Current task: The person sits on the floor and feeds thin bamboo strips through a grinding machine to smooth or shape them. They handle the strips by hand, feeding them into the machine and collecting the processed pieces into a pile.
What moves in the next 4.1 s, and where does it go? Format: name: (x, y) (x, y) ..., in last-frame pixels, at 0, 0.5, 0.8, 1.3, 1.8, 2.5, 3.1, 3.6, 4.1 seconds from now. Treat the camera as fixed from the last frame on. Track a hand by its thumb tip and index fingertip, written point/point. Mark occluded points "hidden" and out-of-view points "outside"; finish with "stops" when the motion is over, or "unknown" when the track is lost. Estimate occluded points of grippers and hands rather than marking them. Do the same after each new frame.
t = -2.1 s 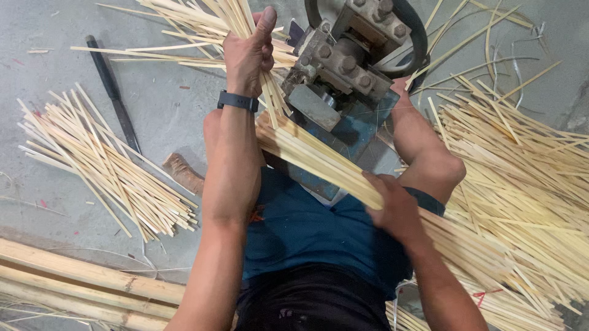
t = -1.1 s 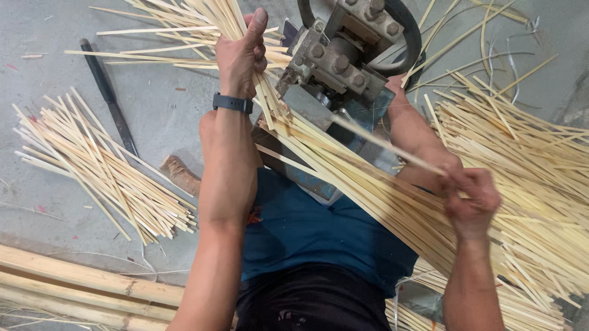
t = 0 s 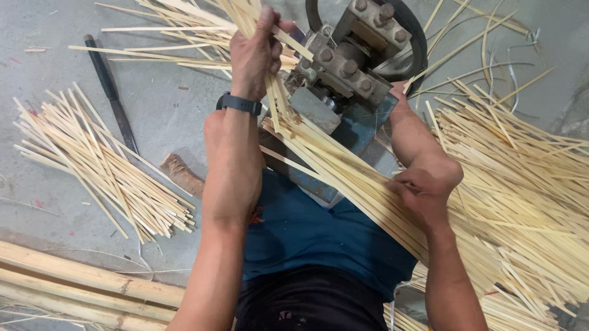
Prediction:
fanned bunch of thin bamboo strips: (254, 37) (225, 31) (235, 34) (239, 32) (238, 35) (240, 36) (241, 35) (231, 20) outside
single bamboo strip: hidden (430, 154) (398, 128) hidden hidden hidden hidden hidden hidden
single bamboo strip: hidden hidden hidden hidden (406, 183) (428, 155) (365, 104) hidden hidden
left hand: (266, 12)/(276, 22) (224, 3)/(242, 13) (249, 9)/(252, 27) (256, 10)/(257, 23) (258, 11)/(259, 21) (262, 14)/(263, 23) (265, 16)/(264, 24) (267, 11)/(262, 27) (269, 12)/(267, 20)
right hand: (392, 183)/(394, 182) (463, 175)/(466, 172) (419, 148)/(422, 139) (395, 185)/(396, 179) (418, 192)/(425, 184) (461, 174)/(464, 177) (388, 185)/(396, 175) (404, 183)/(407, 179) (398, 185)/(401, 182)

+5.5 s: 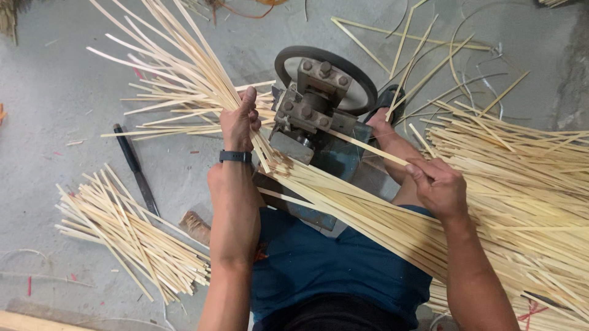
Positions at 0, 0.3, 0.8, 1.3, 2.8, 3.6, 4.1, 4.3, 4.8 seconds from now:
fanned bunch of thin bamboo strips: (214, 81) (214, 87) (214, 87) (215, 92) (208, 66) (184, 81) (208, 59) (211, 61) (181, 69)
single bamboo strip: (373, 150) (345, 138) hidden hidden hidden hidden hidden hidden hidden
single bamboo strip: hidden hidden (419, 174) (376, 152) hidden hidden hidden hidden hidden
single bamboo strip: hidden hidden hidden hidden hidden (417, 170) (360, 153) (340, 143) hidden
left hand: (251, 89)/(250, 94) (246, 87)/(246, 94) (247, 86)/(245, 94) (246, 88)/(245, 95) (248, 88)/(254, 93) (221, 84)/(230, 89) (252, 86)/(262, 97) (249, 84)/(260, 97) (222, 81)/(233, 87)
right hand: (408, 167)/(410, 159) (394, 205)/(398, 186) (449, 185)/(449, 184) (397, 166)/(402, 158) (395, 176)/(398, 170) (448, 188)/(445, 185) (389, 170)/(389, 167) (382, 193)/(385, 183) (430, 196)/(427, 195)

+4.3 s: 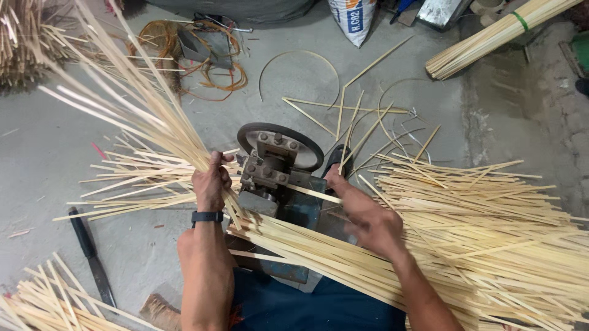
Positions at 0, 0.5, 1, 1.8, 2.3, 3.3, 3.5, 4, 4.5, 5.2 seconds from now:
fanned bunch of thin bamboo strips: (179, 136) (152, 145) (161, 137) (158, 149) (177, 145) (184, 147) (181, 149) (192, 145) (188, 147) (169, 155)
single bamboo strip: hidden (362, 226) (325, 198) hidden hidden hidden hidden hidden hidden hidden
single bamboo strip: hidden hidden hidden (370, 224) (335, 192) hidden hidden hidden hidden hidden
single bamboo strip: hidden hidden hidden hidden hidden (368, 223) (380, 201) (333, 192) (235, 161) hidden
single bamboo strip: hidden hidden hidden hidden hidden hidden hidden hidden (354, 237) (357, 197)
left hand: (215, 150)/(227, 160) (190, 151)/(201, 154) (208, 153)/(204, 159) (187, 153)/(197, 155) (214, 150)/(214, 151) (210, 147)/(213, 151) (209, 148)/(211, 151) (222, 147)/(231, 155) (213, 147)/(219, 151) (202, 150)/(203, 154)
right hand: (350, 231)/(351, 221) (391, 227)/(389, 226) (353, 207)/(354, 206) (400, 225)/(399, 230) (370, 205)/(372, 198) (388, 230)/(389, 227) (409, 213)/(413, 205) (370, 204)/(373, 200) (362, 243)/(365, 238) (379, 201)/(380, 197)

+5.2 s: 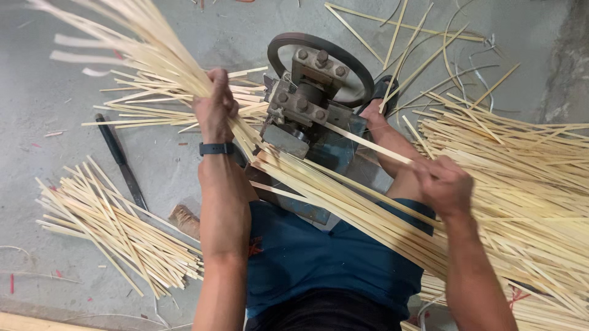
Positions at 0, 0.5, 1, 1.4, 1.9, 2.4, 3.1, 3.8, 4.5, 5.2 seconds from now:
fanned bunch of thin bamboo strips: (182, 72) (214, 65) (180, 71) (177, 73) (215, 64) (174, 78) (214, 66) (200, 73) (212, 69) (210, 70)
single bamboo strip: (391, 154) (351, 134) (234, 89) hidden hidden hidden hidden hidden hidden hidden
single bamboo strip: hidden hidden (413, 172) (377, 151) (337, 127) hidden hidden hidden hidden hidden
single bamboo strip: hidden hidden (373, 188) (373, 188) (372, 187) (407, 158) (340, 129) hidden hidden hidden
single bamboo strip: hidden hidden hidden hidden hidden hidden hidden (408, 161) (370, 145) hidden
single bamboo strip: hidden hidden hidden hidden hidden hidden hidden (404, 175) (389, 174) (371, 144)
left hand: (221, 71)/(222, 77) (239, 68)/(248, 77) (201, 66)/(215, 71) (205, 68)/(214, 79) (239, 66)/(246, 76) (192, 72)/(206, 79) (245, 70)/(245, 73) (233, 72)/(233, 72) (247, 75)/(242, 73) (245, 72)/(244, 72)
right hand: (417, 162)/(418, 158) (396, 172)/(399, 164) (429, 190)/(432, 184) (399, 166)/(401, 157) (387, 186)/(391, 183) (444, 169)/(447, 172) (379, 193)/(382, 187) (449, 181)/(446, 183) (413, 162)/(416, 165) (403, 141)/(415, 155)

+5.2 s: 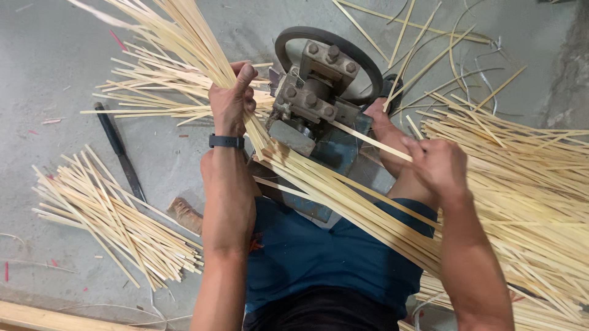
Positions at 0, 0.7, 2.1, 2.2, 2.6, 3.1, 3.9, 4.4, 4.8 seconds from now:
fanned bunch of thin bamboo strips: (214, 63) (217, 65) (205, 69) (186, 71) (168, 85) (160, 84) (205, 69) (217, 71) (207, 72)
single bamboo strip: (387, 200) (373, 185) (238, 70) (218, 68) hidden hidden hidden hidden hidden
single bamboo strip: hidden hidden hidden hidden hidden (375, 186) (412, 149) (375, 141) (237, 67)
left hand: (249, 65)/(247, 65) (244, 62)/(246, 67) (227, 59)/(234, 65) (209, 59)/(222, 67) (175, 74)/(188, 66) (186, 77)/(190, 81) (232, 65)/(235, 68) (245, 65)/(248, 74) (232, 61)/(235, 66)
right hand: (406, 140)/(416, 155) (395, 193)/(395, 189) (372, 206)/(373, 201) (373, 203)/(373, 199) (372, 202)/(372, 197) (389, 194)/(392, 191) (444, 161)/(447, 161) (417, 162)/(422, 158) (383, 209)/(385, 207)

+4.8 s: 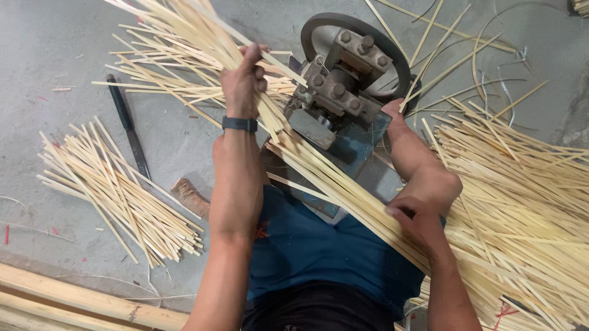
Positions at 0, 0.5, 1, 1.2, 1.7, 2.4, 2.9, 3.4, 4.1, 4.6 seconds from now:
fanned bunch of thin bamboo strips: (225, 53) (180, 58) (189, 56) (219, 60) (230, 61) (225, 59) (224, 58) (224, 60) (244, 63) (207, 61)
single bamboo strip: hidden (432, 180) (398, 153) (387, 148) hidden hidden hidden hidden hidden hidden
single bamboo strip: hidden hidden hidden hidden (382, 190) (410, 150) (360, 122) hidden hidden hidden
single bamboo strip: hidden hidden hidden hidden hidden (382, 185) (380, 183) (428, 163) (380, 139) (234, 49)
single bamboo strip: hidden hidden hidden hidden hidden (383, 196) (383, 196) (383, 196) (383, 196) (403, 189)
left hand: (253, 45)/(255, 50) (196, 46)/(209, 44) (219, 49)/(221, 57) (241, 52)/(241, 57) (251, 47)/(251, 53) (250, 49)/(249, 54) (249, 48)/(249, 54) (248, 49)/(247, 56) (265, 53)/(267, 62) (221, 43)/(233, 52)
right hand: (388, 212)/(389, 209) (462, 201)/(463, 198) (418, 164)/(419, 162) (421, 171)/(425, 167) (394, 197)/(396, 194) (443, 169)/(446, 168) (387, 186)/(394, 178) (467, 192)/(463, 192) (409, 164)/(409, 163) (439, 199)/(436, 197)

